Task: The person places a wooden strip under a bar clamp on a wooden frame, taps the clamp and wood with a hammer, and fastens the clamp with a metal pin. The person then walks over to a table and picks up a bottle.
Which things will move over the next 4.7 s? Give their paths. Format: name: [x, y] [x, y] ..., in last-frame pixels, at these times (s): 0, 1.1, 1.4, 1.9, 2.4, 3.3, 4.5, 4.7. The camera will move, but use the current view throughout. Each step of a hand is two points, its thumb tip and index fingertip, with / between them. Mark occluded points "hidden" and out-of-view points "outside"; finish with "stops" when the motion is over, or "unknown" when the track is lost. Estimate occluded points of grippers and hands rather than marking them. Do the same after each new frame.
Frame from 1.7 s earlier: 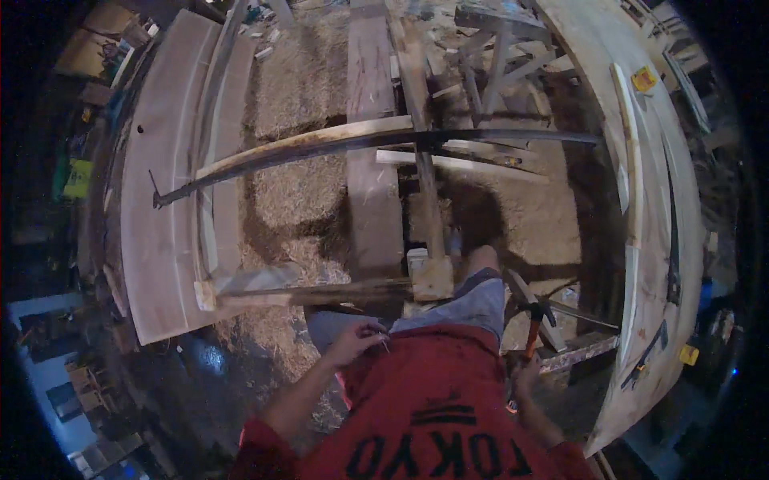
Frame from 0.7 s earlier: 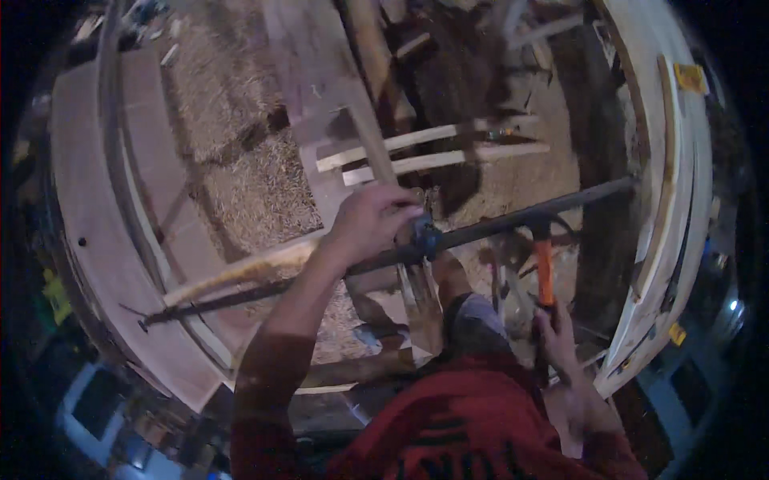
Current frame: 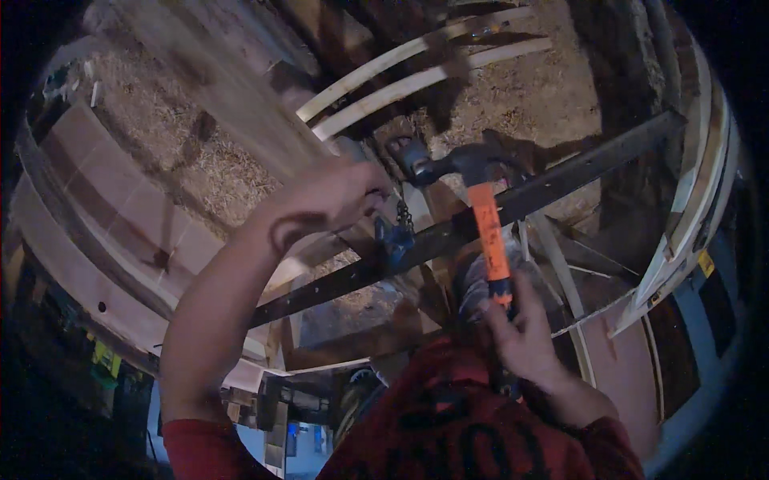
claw hammer with orange and black handle: [489, 240] [557, 221] [509, 243] [623, 209] [610, 219] [465, 249] [515, 228] [548, 240]
left hand: [382, 196]/[380, 190] [366, 201]/[376, 192] [365, 201]/[378, 191] [357, 204]/[349, 194] [355, 236]/[336, 212] [349, 242]/[324, 235] [352, 237]/[329, 219] [348, 235]/[328, 213]
right hand: [488, 303]/[499, 266] [529, 274]/[542, 252] [508, 296]/[523, 262] [579, 256]/[585, 244] [547, 279]/[560, 257] [468, 306]/[478, 282] [546, 274]/[548, 268] [580, 244]/[580, 240]

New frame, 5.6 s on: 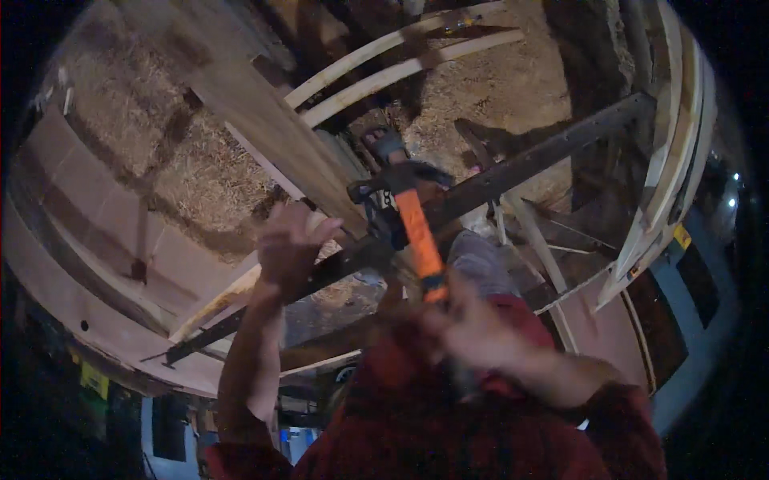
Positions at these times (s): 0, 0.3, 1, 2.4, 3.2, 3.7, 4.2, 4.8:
claw hammer with orange and black handle: [423, 252] [429, 246] [573, 188] [497, 120] [506, 126] [529, 118] [499, 224] [417, 185]
left hand: [337, 220]/[320, 206] [340, 222]/[320, 205] [336, 224]/[312, 212] [310, 236]/[298, 220] [307, 234]/[295, 220] [325, 211]/[298, 200] [272, 218]/[248, 212] [361, 189]/[349, 180]
right hand: [488, 255]/[497, 240] [459, 263]/[462, 254] [545, 202]/[548, 217] [506, 166]/[518, 136] [497, 174]/[514, 150] [505, 153]/[524, 137] [482, 240]/[485, 231] [425, 218]/[422, 204]

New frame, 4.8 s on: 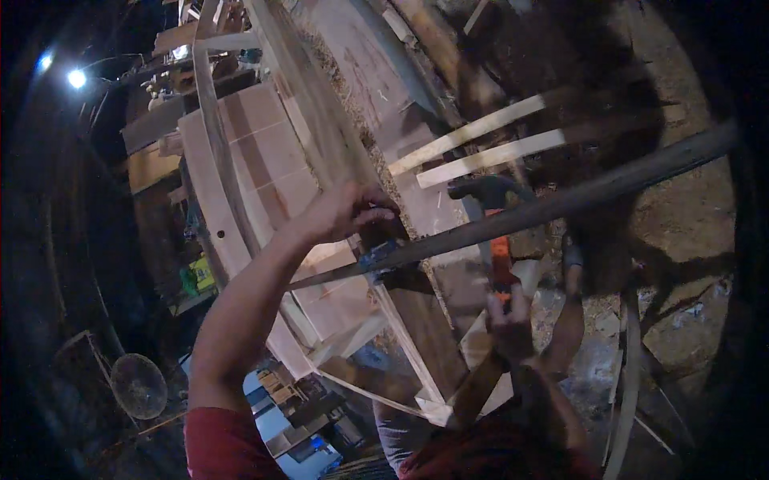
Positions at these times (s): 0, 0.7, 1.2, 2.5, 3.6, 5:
claw hammer with orange and black handle: [501, 258] [467, 273] [539, 262] [460, 259] [479, 251] [501, 226]
metal nail: [394, 212] [392, 214] [384, 215] [382, 225] [382, 225] hidden
left hand: [392, 213]/[395, 206] [389, 216]/[394, 211] [385, 218]/[390, 211] [335, 201]/[345, 205] [328, 193]/[350, 195] [331, 192]/[361, 198]
right hand: [492, 298]/[501, 282] [461, 314]/[471, 298] [485, 312]/[493, 299] [465, 313]/[471, 306] [471, 306]/[478, 293] [487, 268]/[486, 259]

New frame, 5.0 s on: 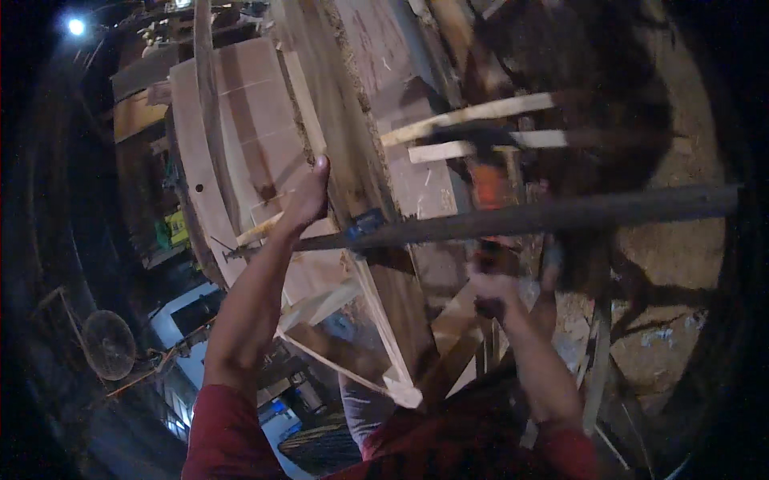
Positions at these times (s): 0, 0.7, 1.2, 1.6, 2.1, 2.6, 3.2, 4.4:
claw hammer with orange and black handle: [490, 210] [584, 276] [582, 359] [470, 395] [474, 401] [430, 378] [339, 330] [322, 338]
left hand: [316, 150]/[347, 160] [330, 168]/[330, 172] [375, 355]/[373, 347] [383, 357]/[382, 349] [362, 396]/[362, 392] [395, 409]/[400, 409] [361, 384]/[366, 383] [249, 283]/[253, 279]
right hand: [470, 251]/[470, 241] [557, 295]/[570, 283] [563, 386]/[578, 372] [470, 412]/[480, 403] [462, 403]/[473, 392] [427, 384]/[435, 375] [337, 333]/[339, 325] [318, 337]/[326, 341]

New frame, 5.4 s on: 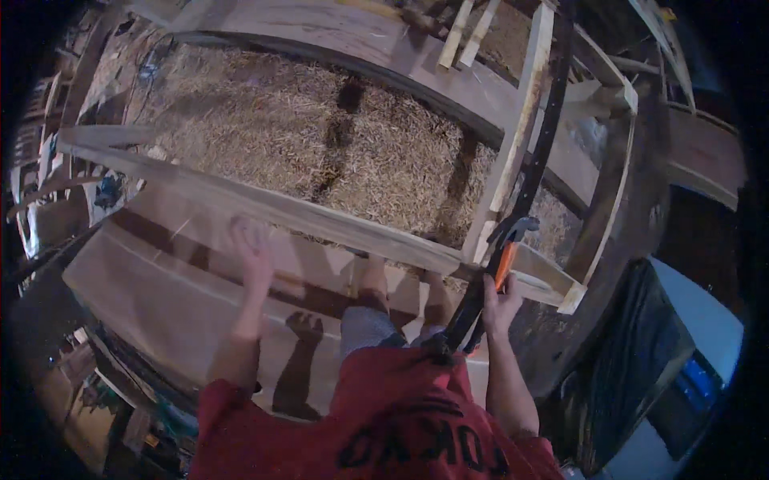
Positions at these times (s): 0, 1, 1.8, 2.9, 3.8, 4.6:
claw hammer with orange and black handle: [502, 270] [503, 295] [473, 350] [181, 207] [74, 145] [82, 113]
left hand: [268, 228]/[256, 221] [398, 360]/[401, 349] [350, 355]/[357, 348] [185, 329]/[194, 329] [80, 223]/[84, 221] [56, 190]/[58, 193]
right hand: [490, 274]/[498, 271] [489, 292]/[494, 288] [462, 342]/[476, 331] [187, 215]/[196, 202] [79, 147]/[81, 139] [84, 117]/[88, 117]

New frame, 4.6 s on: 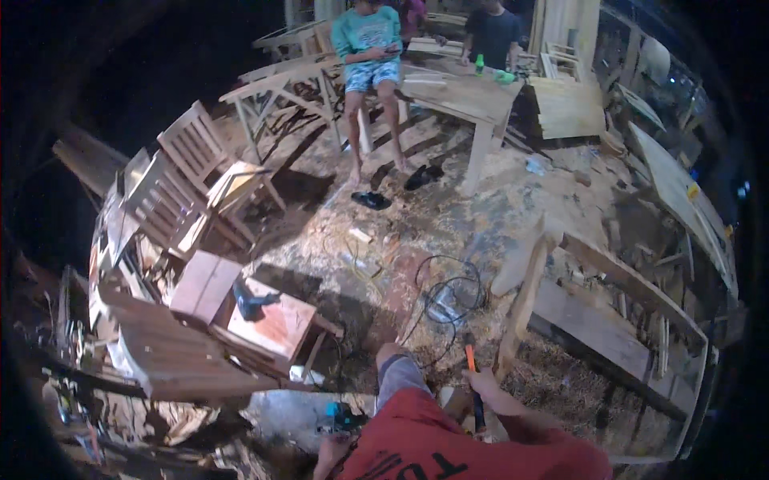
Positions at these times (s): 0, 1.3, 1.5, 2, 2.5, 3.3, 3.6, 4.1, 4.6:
claw hammer with orange and black handle: [472, 366] [528, 221] [541, 168] [507, 96] [501, 90] stops
left hand: [351, 435]/[347, 437] [486, 100]/[484, 103] [476, 78]/[473, 81] [476, 73]/[472, 75] [468, 78]/[467, 77] [491, 88]/[486, 88] [498, 83]/[496, 82] [500, 71]/[503, 75] [493, 76]/[495, 77]
right hand: [466, 370]/[471, 374] [514, 222]/[518, 226] [536, 173]/[540, 175] [510, 102]/[510, 101] [503, 75]/[503, 75] [504, 80]/[505, 80] [505, 77]/[505, 77] [507, 74]/[507, 75] [502, 67]/[501, 68]

